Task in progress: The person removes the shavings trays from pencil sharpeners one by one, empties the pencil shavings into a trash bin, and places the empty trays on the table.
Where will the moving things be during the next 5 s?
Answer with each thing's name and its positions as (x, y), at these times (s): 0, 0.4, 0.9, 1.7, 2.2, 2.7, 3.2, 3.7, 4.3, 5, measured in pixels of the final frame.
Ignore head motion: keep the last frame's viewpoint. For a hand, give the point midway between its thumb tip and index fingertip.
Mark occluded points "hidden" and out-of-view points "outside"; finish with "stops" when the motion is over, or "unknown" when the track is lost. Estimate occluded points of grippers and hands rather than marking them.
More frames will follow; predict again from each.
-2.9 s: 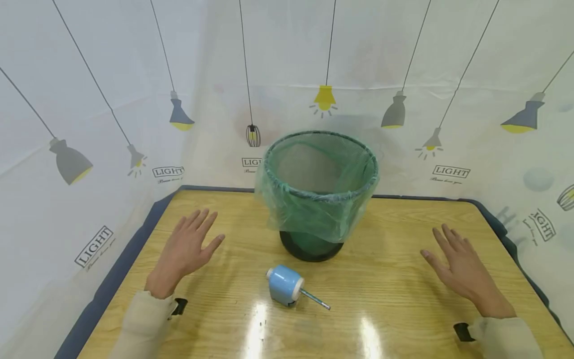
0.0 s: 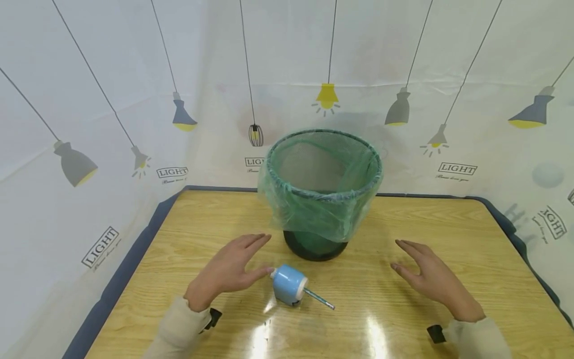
left hand: (273, 248) (281, 254) (290, 262) (300, 274) stops

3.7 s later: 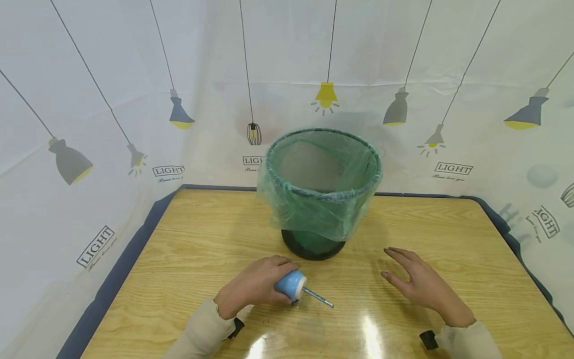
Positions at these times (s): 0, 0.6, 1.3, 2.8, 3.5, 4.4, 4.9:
blue pencil sharpener with pencil inserted: (289, 285) (290, 284) (290, 281) (299, 271) (301, 269) stops
clear gray shavings tray: hidden hidden (298, 297) (309, 289) (312, 287) (315, 289) (317, 290)
left hand: (295, 280) (296, 279) (297, 276) (304, 266) (307, 265) unknown
right hand: (380, 257) (376, 257) (370, 259) (357, 266) (346, 268) (335, 270) (331, 271)

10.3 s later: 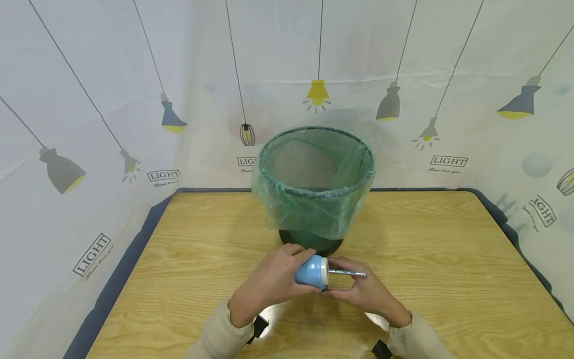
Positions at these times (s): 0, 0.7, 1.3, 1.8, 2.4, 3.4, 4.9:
blue pencil sharpener with pencil inserted: (311, 272) (311, 275) (307, 274) (306, 273) (304, 273) (302, 274) (299, 277)
clear gray shavings tray: (325, 290) (324, 292) (326, 279) (329, 279) (330, 279) (329, 279) (344, 266)
left hand: (316, 268) (316, 271) (313, 271) (313, 271) (312, 271) (309, 270) (305, 273)
right hand: (320, 272) (321, 275) (323, 274) (327, 274) (330, 274) (333, 274) (350, 263)

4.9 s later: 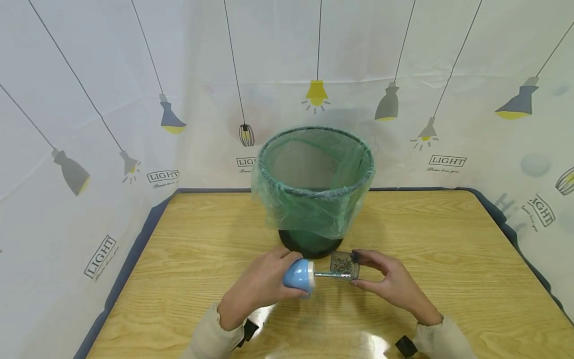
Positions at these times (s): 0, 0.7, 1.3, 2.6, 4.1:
blue pencil sharpener with pencil inserted: (299, 276) (300, 282) (301, 284) (303, 287) (302, 289)
clear gray shavings tray: (343, 265) (349, 262) (353, 259) stops
left hand: (305, 272) (308, 277) (309, 279) (310, 282) (307, 285)
right hand: (350, 262) (354, 259) (357, 255) stops

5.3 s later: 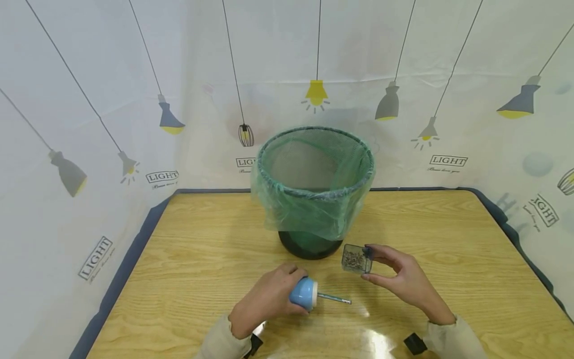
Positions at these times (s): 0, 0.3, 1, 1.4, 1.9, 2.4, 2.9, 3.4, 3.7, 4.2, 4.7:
clear gray shavings tray: (356, 258) (357, 258) (359, 258) (361, 255) (369, 249) (374, 246) (380, 244) (384, 238) (386, 233) (395, 219) (400, 206)
left hand: (308, 289) (308, 289) (308, 272) (302, 255) (297, 232) (297, 213) (301, 199) stops
right hand: (361, 255) (362, 254) (365, 254) (367, 252) (375, 246) (379, 243) (387, 241) (389, 236) (390, 232) (400, 219) (403, 208)

